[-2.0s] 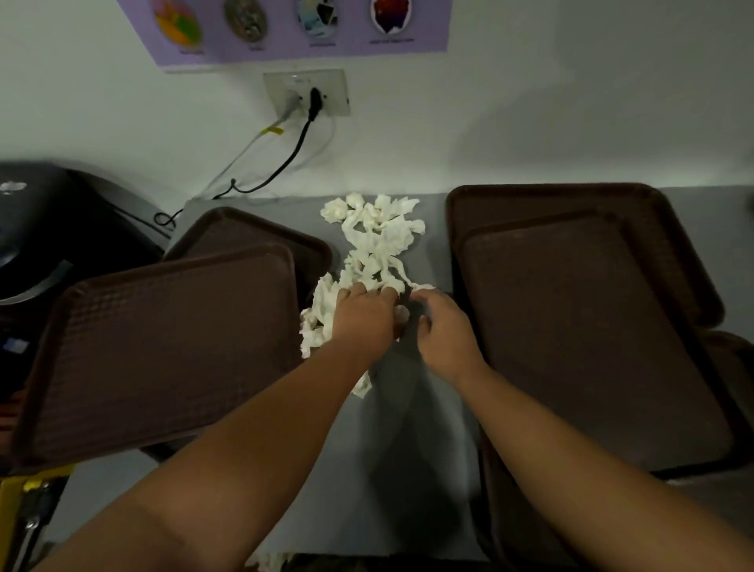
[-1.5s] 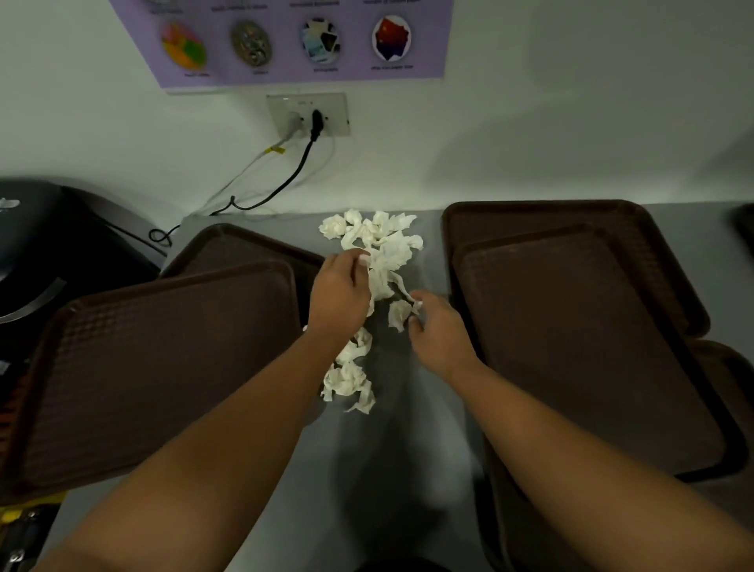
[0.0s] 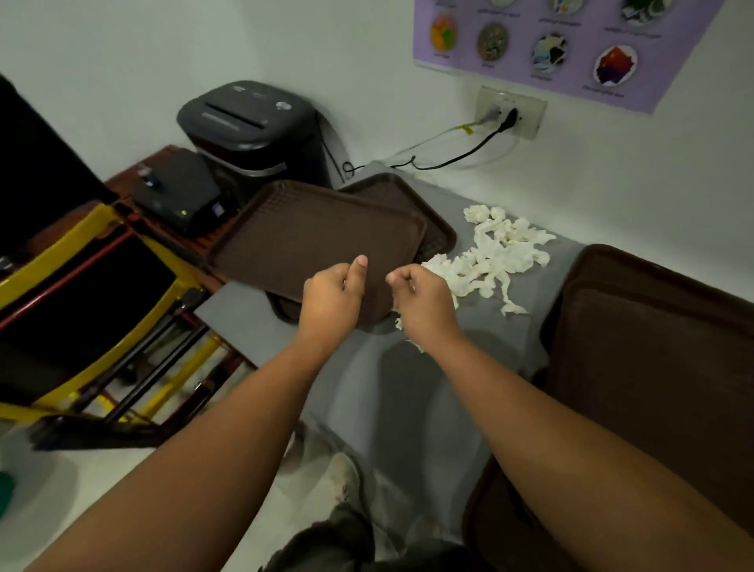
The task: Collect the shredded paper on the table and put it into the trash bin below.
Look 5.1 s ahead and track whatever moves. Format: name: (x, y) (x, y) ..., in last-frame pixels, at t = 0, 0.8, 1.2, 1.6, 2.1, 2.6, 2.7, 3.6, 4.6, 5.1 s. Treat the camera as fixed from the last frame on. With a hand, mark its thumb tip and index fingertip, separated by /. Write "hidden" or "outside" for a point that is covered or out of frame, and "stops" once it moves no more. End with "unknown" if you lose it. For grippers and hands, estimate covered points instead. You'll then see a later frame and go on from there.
crumpled white paper piece: (421, 343) (421, 343) (421, 343) (421, 343) (421, 343) (421, 343) (421, 343) (421, 343) (421, 343) (438, 348)
left hand: (360, 257)/(346, 299) (165, 387)/(174, 418) (201, 418)/(213, 428) (232, 432)/(236, 439) (248, 446)/(241, 439) (214, 456)/(209, 446) (211, 457)/(206, 447) (171, 405)/(154, 384) (408, 355)/(416, 338) (428, 335)/(431, 335)
right hand: (391, 274)/(390, 287) (184, 377)/(208, 398) (199, 402)/(211, 416) (227, 414)/(237, 423) (240, 423)/(249, 430) (239, 437)/(241, 426) (241, 432)/(242, 423) (184, 401)/(179, 377) (454, 350)/(453, 327) (479, 356)/(477, 336)

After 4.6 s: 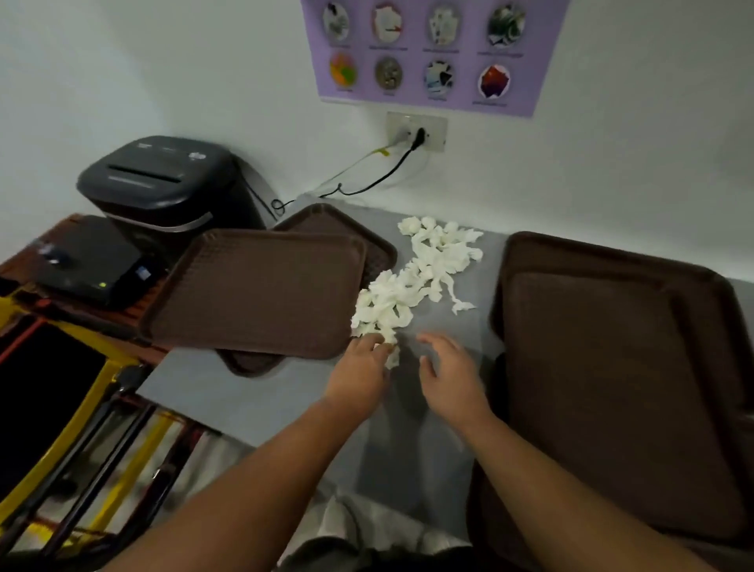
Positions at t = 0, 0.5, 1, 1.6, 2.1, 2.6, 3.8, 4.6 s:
crumpled white paper piece: (392, 357) (408, 360) (371, 333) (402, 377) (348, 301) (329, 303) (383, 299) (323, 326)
large bunch of torn white paper: (386, 310) (386, 310) (386, 310) (386, 310) (392, 311) (397, 307) (435, 296) (388, 305)
left hand: (381, 374)/(386, 355) (397, 350)/(400, 349) (377, 279)/(368, 307) (390, 369)/(398, 362) (339, 287)/(334, 312) (339, 295)/(325, 308) (413, 297)/(402, 285) (343, 305)/(342, 326)
right hand: (424, 359)/(418, 337) (448, 359)/(442, 340) (430, 343)/(420, 324) (439, 346)/(426, 328) (397, 328)/(397, 313) (394, 322)/(395, 327) (450, 271)/(442, 275) (393, 231)/(403, 260)

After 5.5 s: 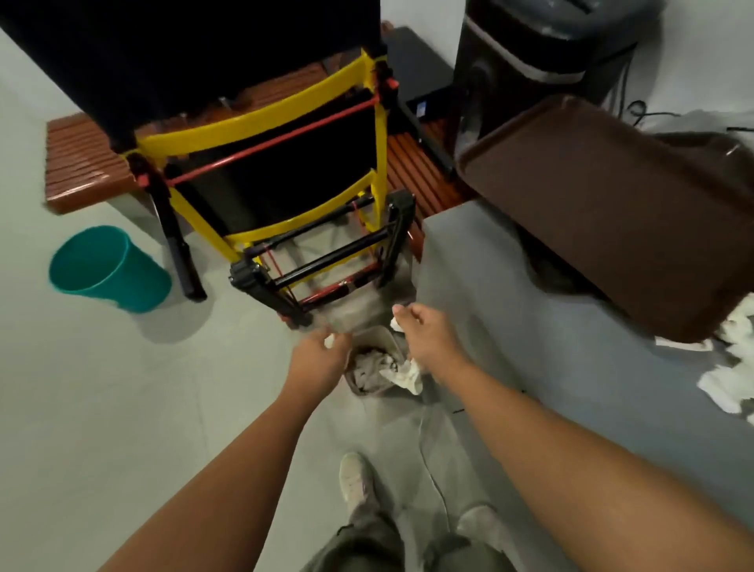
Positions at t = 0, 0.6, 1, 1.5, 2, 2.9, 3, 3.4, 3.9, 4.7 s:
large bunch of torn white paper: (403, 372) (388, 369) (379, 360) (365, 351) (366, 356) hidden hidden hidden hidden hidden
long twisted white paper strip: (722, 407) (722, 407) (722, 407) (722, 407) (722, 407) (722, 407) (722, 407) (722, 407) outside outside
left hand: (346, 328)/(345, 343) (353, 363)/(352, 359) (348, 360)/(348, 350) (329, 362)/(326, 347) (344, 367)/(343, 348) (567, 339)/(565, 296) (624, 358)/(622, 316) outside outside outside
right hand: (398, 304)/(404, 331) (388, 333)/(389, 344) (382, 330)/(381, 340) (354, 331)/(360, 331) (374, 335)/(382, 324) (603, 365)/(611, 326) (675, 396)/(682, 359) outside outside outside

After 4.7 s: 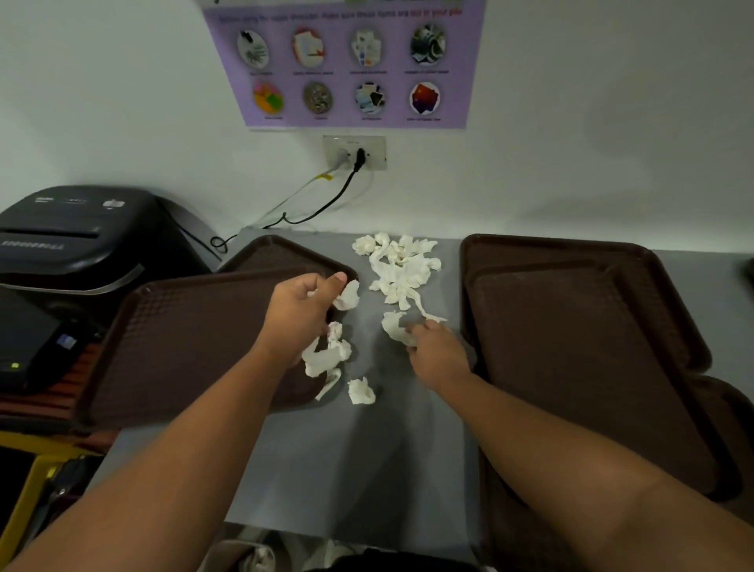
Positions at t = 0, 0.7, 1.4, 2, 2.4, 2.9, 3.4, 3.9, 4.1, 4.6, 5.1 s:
long twisted white paper strip: (324, 354) (303, 392) outside outside outside outside hidden hidden hidden hidden hidden
wide torn white paper strip: (398, 328) (362, 338) (197, 545) outside outside outside outside hidden hidden hidden hidden
left hand: (341, 272)/(321, 304) (290, 296)/(286, 330) outside outside outside outside outside outside outside (191, 490)/(173, 461) (360, 401)/(348, 376)
right hand: (412, 345)/(411, 331) (374, 310)/(388, 335) (170, 554)/(194, 545) outside outside outside outside outside outside (249, 464)/(227, 438) (401, 376)/(388, 353)

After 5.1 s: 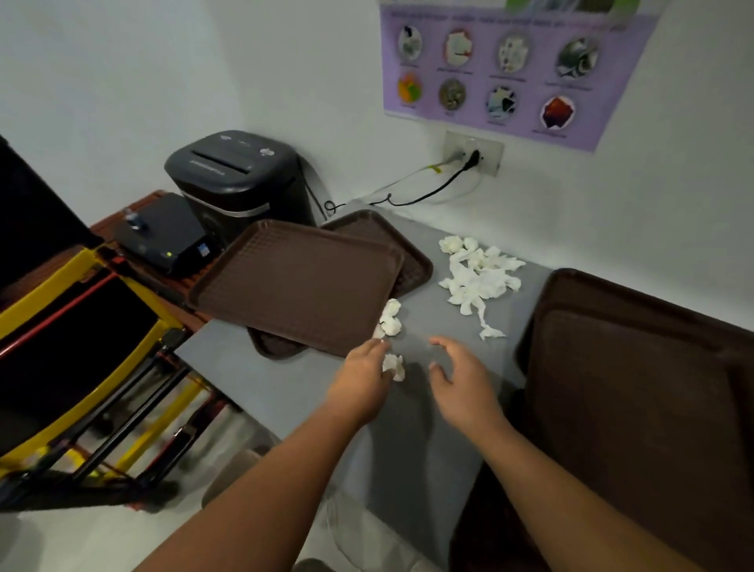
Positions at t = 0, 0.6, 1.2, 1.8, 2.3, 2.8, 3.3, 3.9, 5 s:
crumpled white paper ball: (394, 367) (396, 362) (344, 287) (345, 281) hidden hidden hidden hidden hidden
small white paper wad: (391, 327) (391, 327) (394, 324) (424, 324) hidden hidden hidden hidden (226, 482)
left hand: (389, 372)/(388, 347) (390, 362)/(397, 355) (345, 281)/(352, 283) (341, 269)/(354, 275) (336, 275)/(325, 312) (204, 373)/(206, 417) (138, 464)/(147, 484) (202, 497)/(202, 494) (197, 520)/(184, 508)
right hand: (433, 363)/(429, 338) (433, 358)/(430, 338) (385, 328)/(393, 315) (420, 323)/(415, 318) (394, 284)/(406, 313) (251, 351)/(279, 375) (148, 419)/(172, 437) (181, 452)/(190, 464) (216, 487)/(225, 463)

